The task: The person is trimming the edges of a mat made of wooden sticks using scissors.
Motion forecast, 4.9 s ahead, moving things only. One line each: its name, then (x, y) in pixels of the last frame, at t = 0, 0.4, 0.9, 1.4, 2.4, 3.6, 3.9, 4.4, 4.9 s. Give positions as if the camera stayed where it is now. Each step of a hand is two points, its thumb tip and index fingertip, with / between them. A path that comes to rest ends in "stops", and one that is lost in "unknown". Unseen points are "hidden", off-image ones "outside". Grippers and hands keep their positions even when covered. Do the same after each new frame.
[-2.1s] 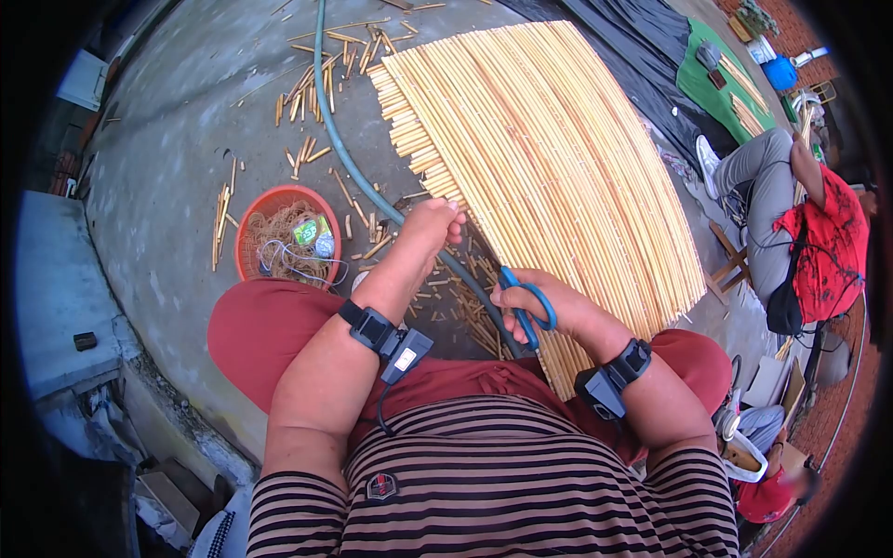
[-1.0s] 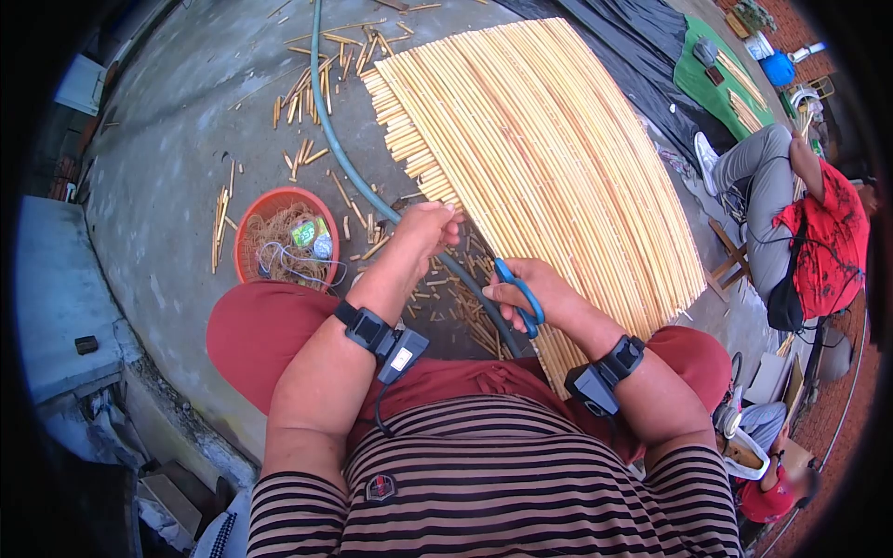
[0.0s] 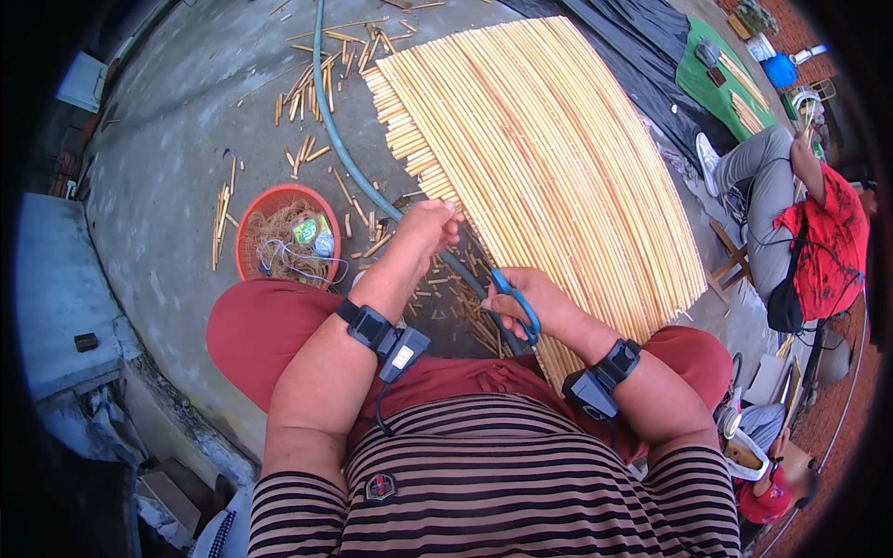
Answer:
blue-handled scissors: (500, 282) (504, 272) (498, 265) (496, 292) (498, 263) (501, 263) (506, 272) (506, 265) (501, 260)
right hand: (485, 299)/(493, 302) (487, 288)/(496, 298) (482, 285)/(489, 290) (484, 311)/(492, 314) (482, 284)/(490, 288) (485, 284)/(491, 288) (492, 294)/(500, 296) (489, 280)/(498, 293) (482, 278)/(493, 289)

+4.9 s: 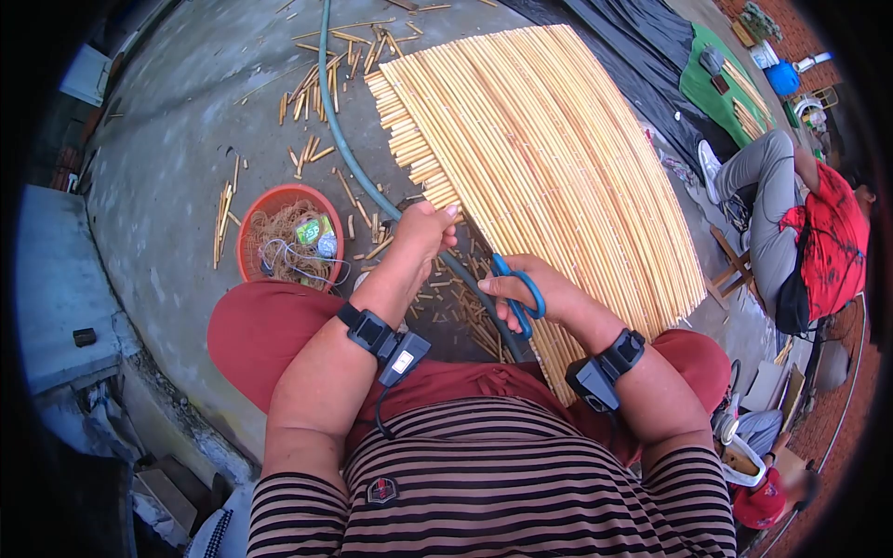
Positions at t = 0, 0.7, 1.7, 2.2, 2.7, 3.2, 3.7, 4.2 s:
blue-handled scissors: (501, 266) (522, 280) (508, 270) stops
right hand: (482, 284)/(492, 294) (511, 298)/(515, 306) (495, 291)/(503, 294) (494, 287)/(498, 295) (495, 286)/(497, 292) (490, 286)/(493, 290) (503, 298)/(504, 298) (494, 285)/(499, 293)

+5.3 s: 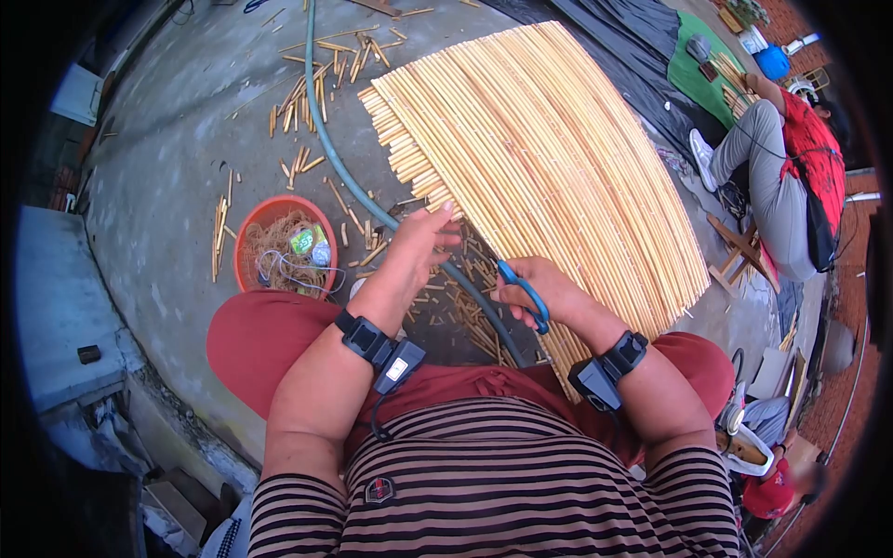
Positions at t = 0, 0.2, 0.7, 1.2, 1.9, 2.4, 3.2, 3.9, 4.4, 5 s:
blue-handled scissors: (507, 273) (507, 273) (506, 268) (504, 268) (506, 269) (505, 268) (495, 261) (504, 270) (496, 262) (514, 321)
right hand: (495, 295)/(505, 296) (498, 296)/(505, 298) (492, 285)/(499, 292) (491, 290)/(499, 293) (496, 288)/(498, 294) (493, 291)/(500, 294) (479, 281)/(487, 285) (487, 286)/(499, 296) (479, 283)/(488, 288) (507, 343)/(517, 338)

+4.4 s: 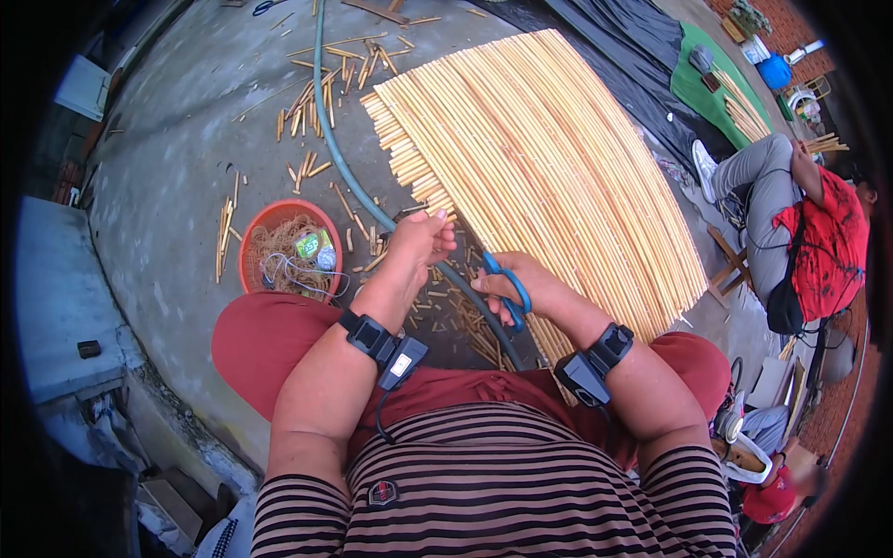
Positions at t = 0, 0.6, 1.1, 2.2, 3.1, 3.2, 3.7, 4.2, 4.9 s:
blue-handled scissors: (493, 264) (510, 322) (544, 276) (519, 249) (522, 252) (521, 251) (515, 244) (518, 249) (516, 241)
wooden stick mat: (536, 187) (538, 184) (549, 166) (526, 158) stops
left hand: (444, 211)/(448, 226) (441, 203)/(441, 214) (464, 213)/(461, 220) (458, 205)/(453, 217) stops
right hand: (475, 283)/(485, 290) (503, 343)/(512, 339) (530, 291)/(539, 302) (505, 266)/(518, 275) (510, 271)/(522, 277) (508, 267)/(519, 276) (503, 267)/(514, 268) (513, 272)/(522, 272) (502, 256)/(511, 267)

